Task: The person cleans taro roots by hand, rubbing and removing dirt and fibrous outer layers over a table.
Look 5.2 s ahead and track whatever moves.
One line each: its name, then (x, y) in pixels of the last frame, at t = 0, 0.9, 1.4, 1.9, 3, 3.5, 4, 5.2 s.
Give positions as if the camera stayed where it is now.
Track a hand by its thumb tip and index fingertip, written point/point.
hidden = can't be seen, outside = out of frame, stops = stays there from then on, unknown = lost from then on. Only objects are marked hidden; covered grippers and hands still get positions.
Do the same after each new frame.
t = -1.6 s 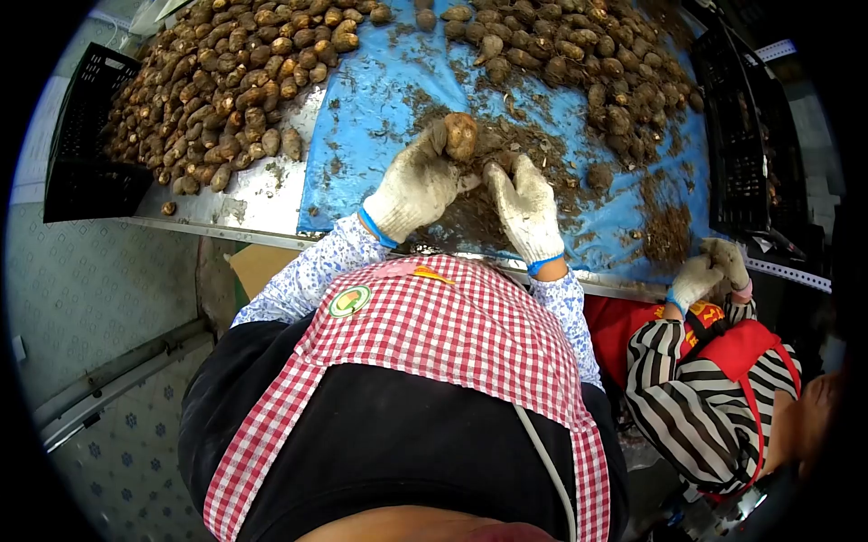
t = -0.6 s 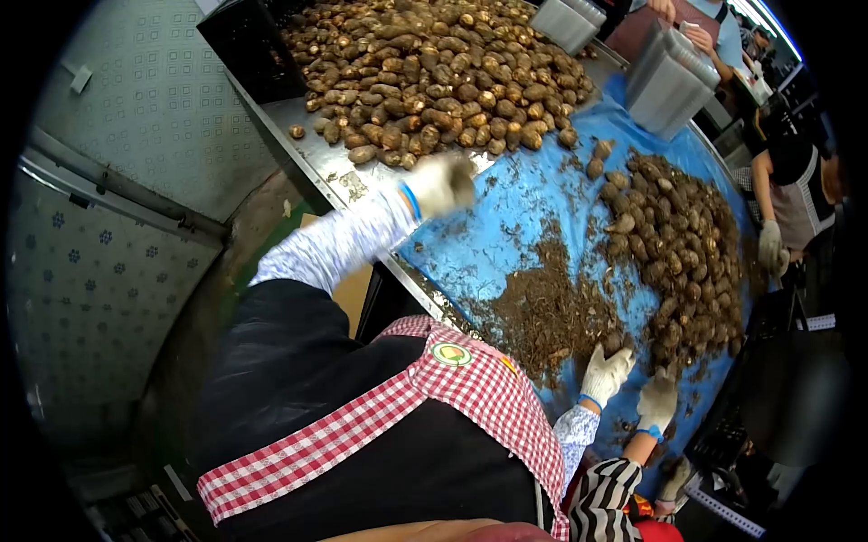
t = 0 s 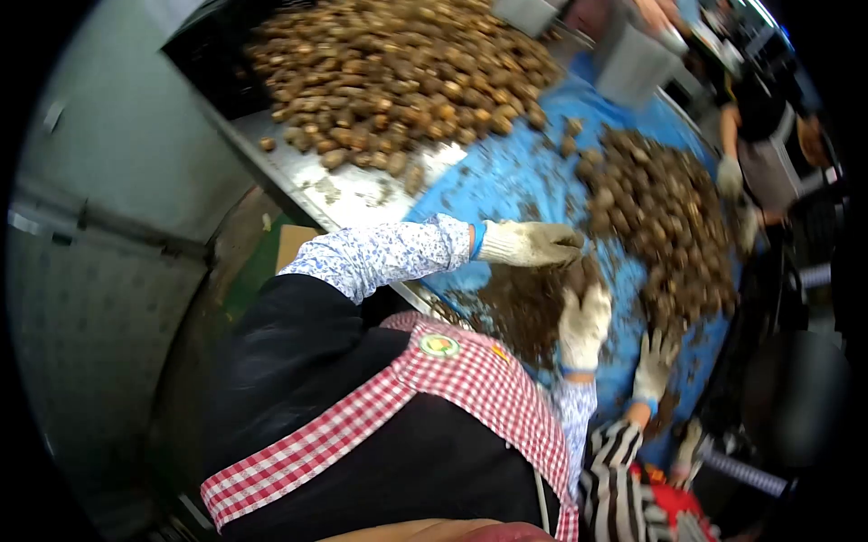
round hairy taro root: (583, 275) (605, 279) (597, 269) (601, 301) (597, 291) (595, 293) (586, 301) (593, 310)
knobbly brown taro root: hidden hidden hidden hidden (622, 268) (624, 308) stops
left hand: (571, 247)/(569, 238) (577, 239)/(589, 257) (572, 235)/(590, 251) (579, 263)/(600, 274) (569, 260)/(592, 278) (574, 293)/(586, 284) (572, 276)/(573, 274) (576, 287)/(574, 282)
right hand: (569, 291)/(592, 269) (584, 288)/(603, 269) (560, 300)/(572, 300) (587, 301)/(588, 306) (603, 291)/(621, 280) (589, 302)/(606, 291) (557, 310)/(589, 288) (565, 314)/(595, 294)

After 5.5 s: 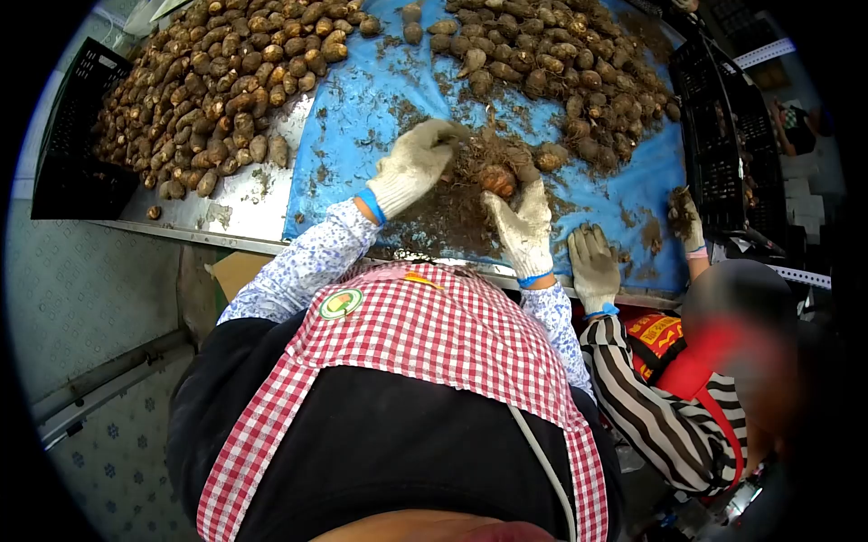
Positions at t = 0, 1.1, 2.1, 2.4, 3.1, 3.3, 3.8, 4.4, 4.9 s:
round hairy taro root: (496, 178) (485, 200) (488, 189) (487, 190) (496, 172) (489, 182) (457, 172) hidden hidden
knobbly brown taro root: (549, 156) (549, 156) (549, 156) (549, 156) (549, 156) (549, 156) (549, 156) (547, 139) (525, 133)
left hand: (461, 150)/(463, 140) (475, 191)/(481, 177) (495, 192)/(490, 161) (482, 154)/(483, 148) (496, 179)/(501, 163) (490, 190)/(493, 161) (458, 179)/(464, 152) (137, 71)/(153, 52) (516, 112)/(516, 104)
right hand: (484, 196)/(509, 155) (503, 159)/(515, 159) (489, 200)/(506, 164) (477, 205)/(501, 165) (514, 179)/(520, 166) (524, 165)/(523, 154) (521, 166)/(537, 169) (538, 144)/(558, 129) (524, 150)/(546, 115)

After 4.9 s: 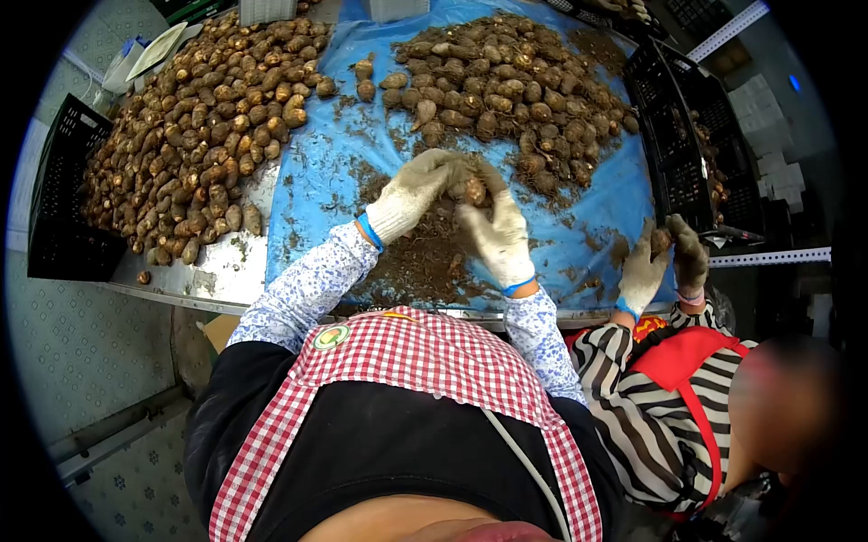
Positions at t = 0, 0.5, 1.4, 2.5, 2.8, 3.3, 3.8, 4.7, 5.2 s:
knobbly brown taro root: (468, 187) (430, 205) (430, 213) (455, 221) (452, 224) (445, 229) (441, 221) (431, 213) (435, 217)
left hand: (457, 169)/(459, 158) (418, 175)/(430, 170) (409, 186)/(422, 202) (438, 216)/(440, 196) (425, 219)/(433, 208) (436, 221)/(436, 209) (422, 207)/(430, 201) (408, 198)/(430, 187) (418, 205)/(430, 186)
right hand: (467, 205)/(486, 167) (435, 213)/(449, 174) (443, 217)/(451, 196) (471, 224)/(470, 210) (470, 225)/(462, 205) (452, 212)/(448, 207) (445, 224)/(449, 206) (456, 213)/(465, 194) (429, 226)/(439, 200)

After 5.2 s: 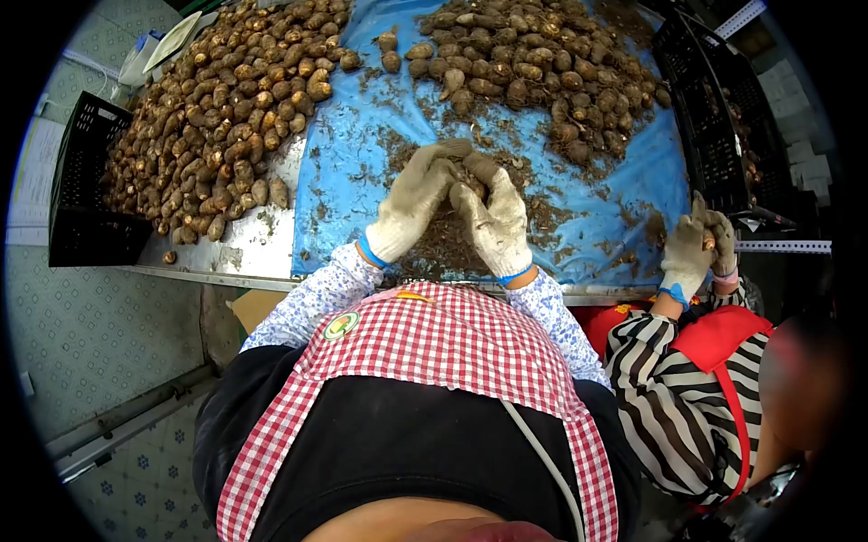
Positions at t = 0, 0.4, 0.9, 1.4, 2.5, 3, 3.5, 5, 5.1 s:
knobbly brown taro root: (467, 179) (479, 200) (471, 166) (466, 188) (461, 196) (485, 182) (400, 153) hidden hidden
left hand: (448, 165)/(460, 148) (459, 184)/(470, 164) (447, 169)/(459, 140) (447, 200)/(466, 166) (453, 174)/(463, 161) (476, 177)/(475, 165) (382, 142)/(405, 142) (472, 168)/(469, 151) (461, 180)/(462, 162)
right hand: (460, 188)/(470, 162) (489, 167)/(489, 150) (472, 180)/(480, 158) (462, 201)/(472, 181) (468, 212)/(468, 173) (497, 188)/(500, 171) (479, 175)/(489, 157) (491, 155)/(476, 156) (472, 165)/(453, 175)

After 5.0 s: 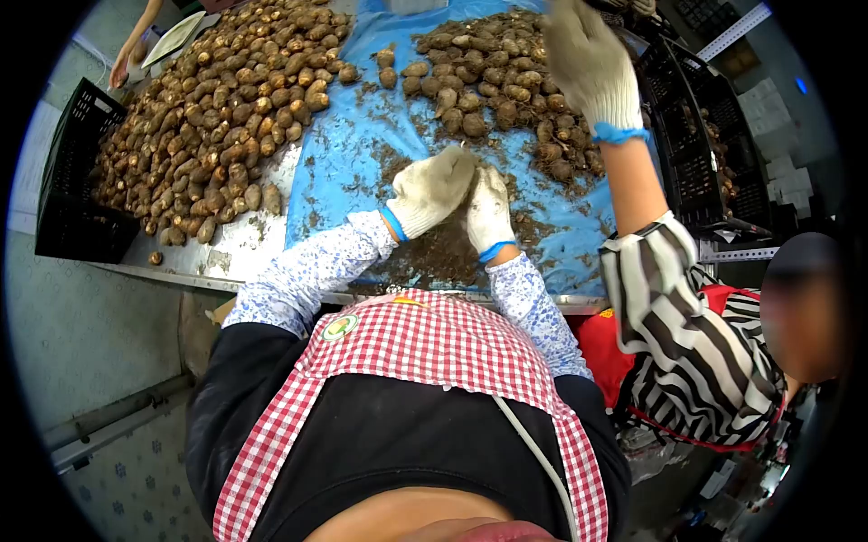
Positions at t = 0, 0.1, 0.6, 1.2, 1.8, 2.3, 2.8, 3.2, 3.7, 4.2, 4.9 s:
elongated brown taro root: hidden (458, 206) (442, 175) (452, 199) (451, 189) (448, 192) (464, 191) (464, 188) (449, 196) (469, 180) (466, 202)
left hand: (466, 178)/(463, 162) (458, 186)/(459, 170) (426, 154)/(445, 160) (436, 180)/(449, 184) (429, 168)/(450, 179) (434, 150)/(452, 155) (446, 164)/(452, 158) (443, 174)/(446, 166) (426, 154)/(432, 151) (443, 181)/(449, 170) (463, 215)/(463, 184)
right hand: (484, 165)/(470, 167) (466, 176)/(447, 185) (459, 184)/(456, 182) (464, 197)/(476, 191) (465, 195)/(465, 178) (457, 207)/(461, 177) (464, 201)/(472, 172) (457, 202)/(473, 169) (452, 216)/(460, 176) (477, 194)/(476, 169) (485, 171)/(480, 170)

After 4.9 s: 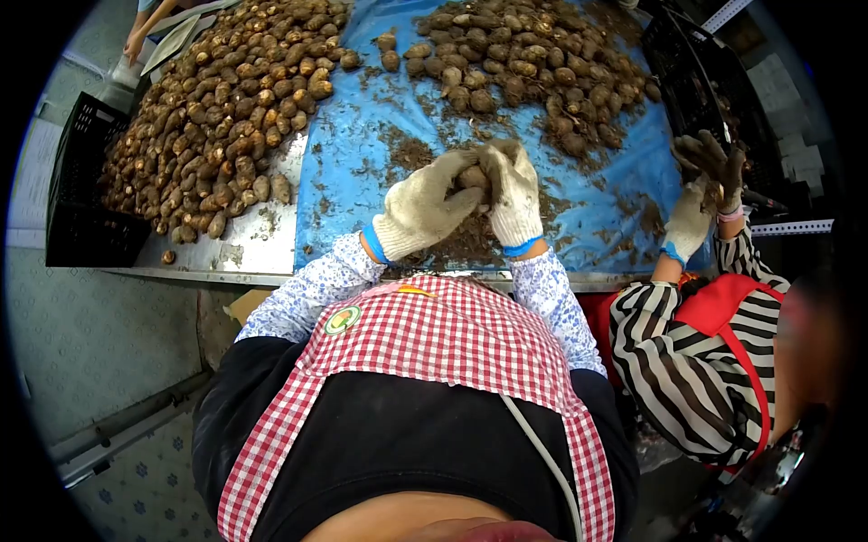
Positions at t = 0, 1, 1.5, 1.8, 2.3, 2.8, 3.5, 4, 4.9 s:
elongated brown taro root: (473, 180) (479, 168) (485, 165) (483, 171) (494, 162) (487, 161) (487, 170) (279, 113) hidden
left hand: (471, 195)/(470, 162) (458, 144)/(470, 149) (448, 159)/(458, 141) (460, 151)/(461, 142) (471, 164)/(483, 138) (467, 140)/(475, 133) (477, 158)/(480, 148) (267, 112)/(282, 111) (451, 107)/(476, 131)
right hand: (491, 148)/(487, 147) (480, 176)/(493, 150) (517, 156)/(493, 162) (475, 181)/(493, 152) (493, 180)/(509, 145) (480, 183)/(500, 146) (478, 177)/(478, 153) (492, 101)/(508, 112) (477, 148)/(479, 123)

